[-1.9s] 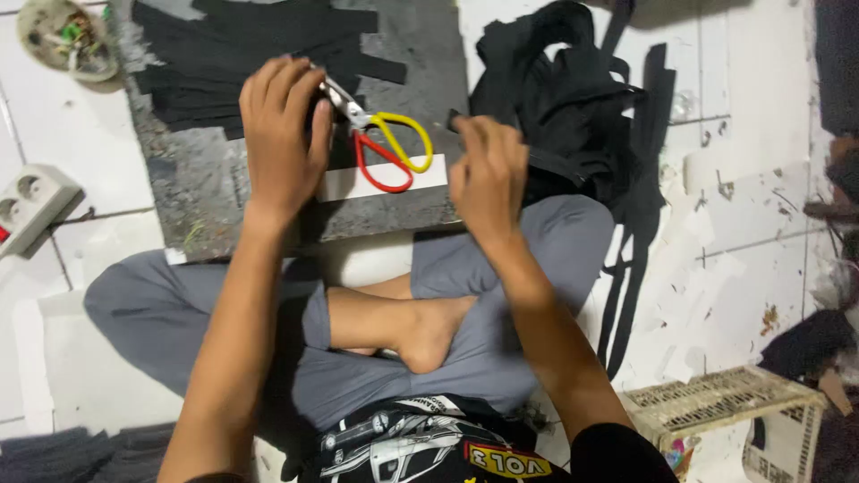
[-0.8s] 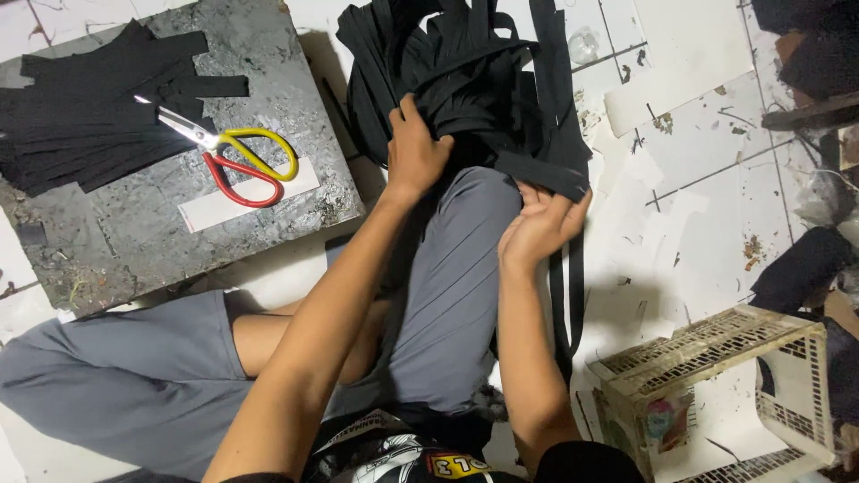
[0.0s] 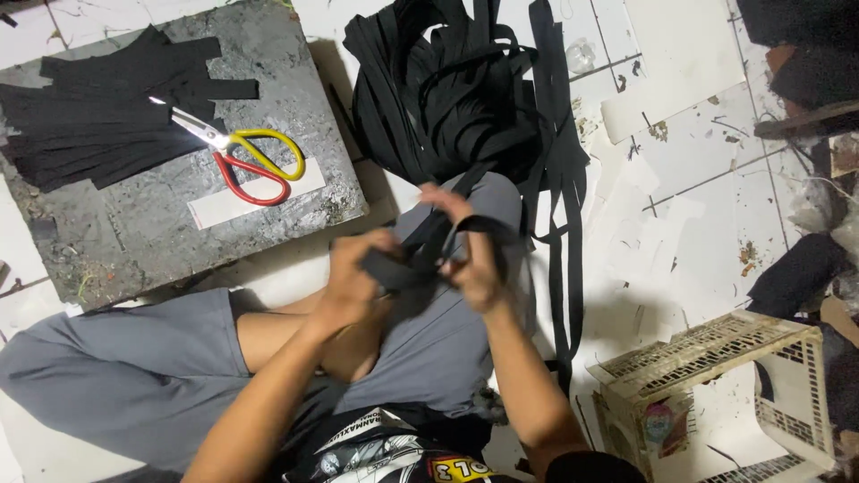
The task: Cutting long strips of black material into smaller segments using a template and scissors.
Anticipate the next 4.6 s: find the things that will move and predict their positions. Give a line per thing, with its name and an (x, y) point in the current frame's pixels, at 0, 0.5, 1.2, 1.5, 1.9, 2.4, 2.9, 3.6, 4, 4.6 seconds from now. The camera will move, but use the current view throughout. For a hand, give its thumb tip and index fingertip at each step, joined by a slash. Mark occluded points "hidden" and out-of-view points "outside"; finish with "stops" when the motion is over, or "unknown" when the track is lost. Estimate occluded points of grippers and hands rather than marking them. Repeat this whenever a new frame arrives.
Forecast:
long black strip: (432, 248) (269, 239) (264, 252) (289, 208) (270, 200) (272, 195) (279, 247) (289, 229) (253, 202) (265, 257)
right hand: (439, 257)/(435, 204) (405, 236)/(418, 233) (324, 250)/(339, 243) (466, 182)/(479, 204) (279, 202)/(306, 213) (395, 162)/(416, 183) (351, 214)/(369, 221) (310, 219)/(334, 231) (392, 171)/(413, 192) (282, 231)/(293, 229)

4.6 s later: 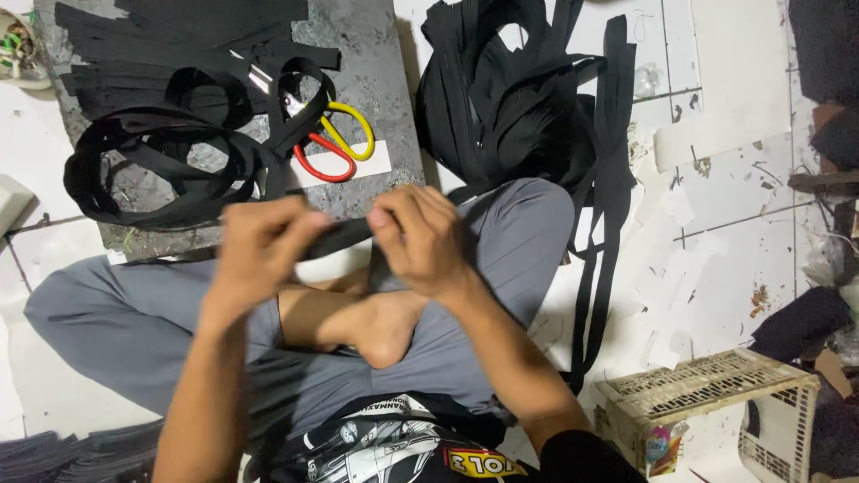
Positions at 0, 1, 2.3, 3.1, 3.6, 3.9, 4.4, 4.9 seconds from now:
long black strip: (346, 235) (394, 226) (350, 216) (361, 221) (363, 206) (353, 205) (405, 180) (378, 182)
left hand: (316, 217)/(312, 227) (383, 242)/(378, 224) (313, 217)/(313, 216) (331, 223)/(316, 228) (286, 207)/(268, 220) (311, 200)/(297, 211) (288, 180)/(274, 196) (282, 187)/(268, 200)
right hand: (376, 212)/(383, 212) (390, 231)/(410, 212) (385, 209)/(392, 211) (385, 201)/(402, 215) (440, 161)/(445, 149) (385, 181)/(397, 202) (540, 115)/(545, 115) (479, 142)/(480, 146)

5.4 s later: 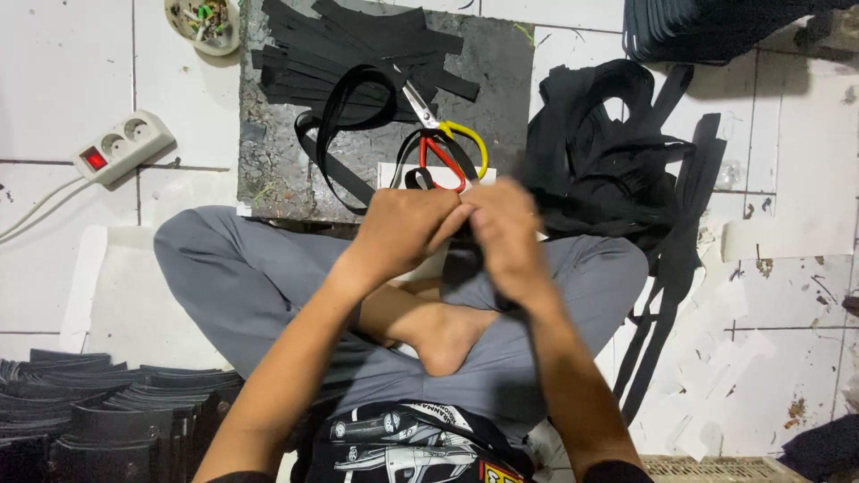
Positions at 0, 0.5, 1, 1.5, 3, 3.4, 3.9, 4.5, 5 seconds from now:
long black strip: (470, 208) (515, 187) (483, 176) (569, 215) (530, 226) (497, 201) (433, 185) (461, 193) (471, 186)
left hand: (463, 210)/(442, 211) (374, 164)/(350, 181) (467, 203)/(449, 207) (442, 189)/(422, 197) (539, 214)/(525, 209) (446, 190)/(434, 183) (375, 179)/(360, 175) (434, 221)/(428, 182) (470, 219)/(456, 164)
right hand: (492, 206)/(483, 197) (712, 194)/(710, 205) (470, 213)/(464, 205) (801, 208)/(854, 174) (539, 212)/(524, 208) (557, 195)/(561, 199) (484, 179)/(495, 177) (492, 185)/(501, 185) (499, 181)/(509, 182)

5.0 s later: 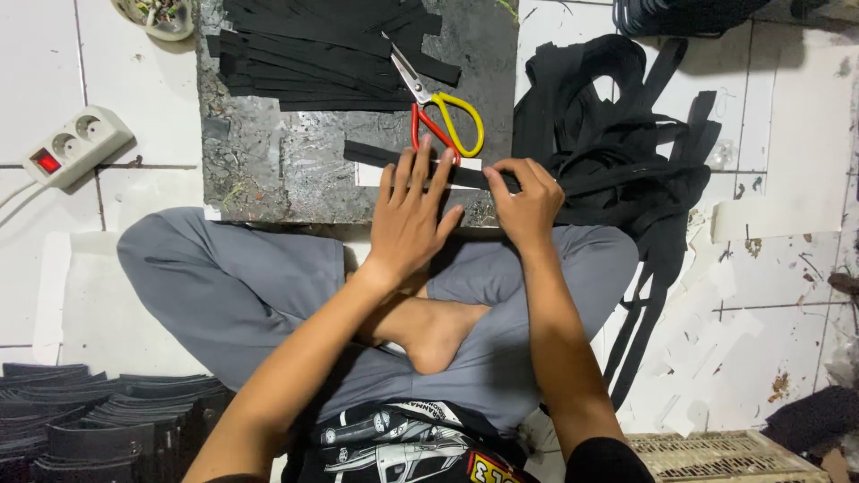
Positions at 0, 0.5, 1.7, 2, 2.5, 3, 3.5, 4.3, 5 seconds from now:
scissors with red and yellow handles: (431, 105) (431, 105) (456, 161) (453, 131) (472, 181) (470, 249) (497, 243) (471, 246) (485, 242)
long black strip: (459, 176) (453, 176) (436, 171) (439, 174) (439, 172) (444, 174) (451, 173) (441, 173) (451, 173)
short black strip segment: (429, 66) (429, 66) (418, 64) (420, 56) (428, 40) stops
left hand: (460, 211)/(443, 154) (430, 229)/(416, 176) (433, 224)/(419, 171) stops
right hand: (489, 170)/(499, 171) (505, 162)/(514, 163) (459, 192)/(456, 173) (446, 145)/(451, 134) (470, 184)/(462, 184) (457, 239)/(461, 247) (482, 231)/(479, 240) (457, 239)/(457, 243) (469, 235)/(468, 246)

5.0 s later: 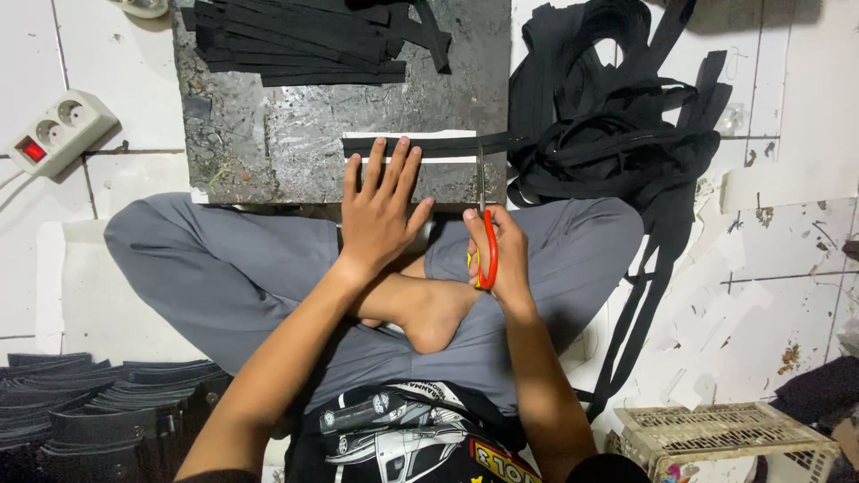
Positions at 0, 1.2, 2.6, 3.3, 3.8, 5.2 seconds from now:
scissors with red and yellow handles: (483, 217) (485, 217) (480, 221) (399, 219) (364, 214) (357, 201)
long black strip: (447, 148) (467, 146) (481, 143) (429, 137) (396, 144) (392, 143)
left hand: (429, 198)/(414, 148) (453, 201)/(445, 145) (467, 197)/(463, 144) (361, 119)/(358, 131) (333, 140)/(333, 141) (330, 139)/(332, 139)
right hand: (468, 212)/(467, 223) (471, 212)/(468, 226) (463, 222)/(465, 228) (379, 223)/(384, 224) (346, 212)/(349, 216) (338, 196)/(343, 206)

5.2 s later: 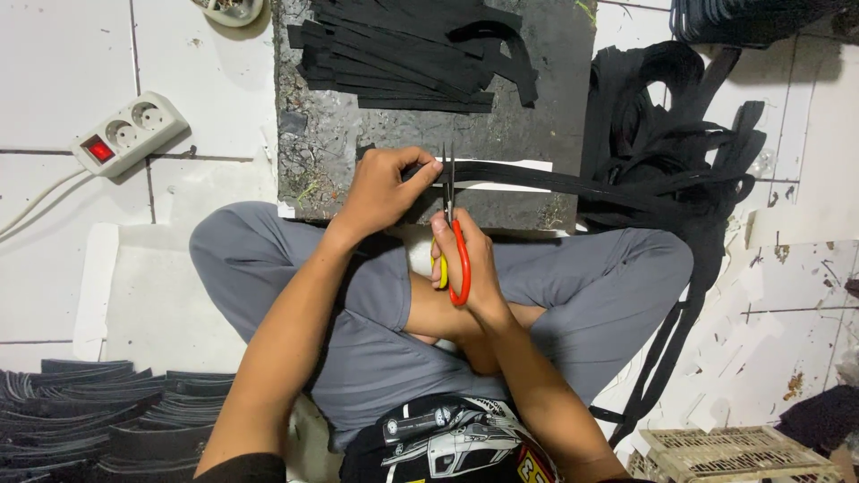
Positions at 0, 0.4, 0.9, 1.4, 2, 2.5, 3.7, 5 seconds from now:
scissors with red and yellow handles: (451, 225) (453, 227) (453, 227) (454, 226) (456, 224) (455, 224) (452, 233) (529, 101)
left hand: (436, 165)/(431, 164) (437, 166)/(432, 163) (438, 166)/(433, 165) (439, 170)/(434, 169) (440, 170)/(436, 169) (441, 170)/(436, 169) (437, 162)/(432, 161) (458, 180)/(462, 149)
right hand: (437, 220)/(432, 228) (439, 220)/(433, 227) (440, 221)/(434, 231) (441, 218)/(436, 232) (448, 217)/(434, 225) (450, 217)/(435, 225) (445, 224)/(438, 245) (531, 129)/(539, 96)

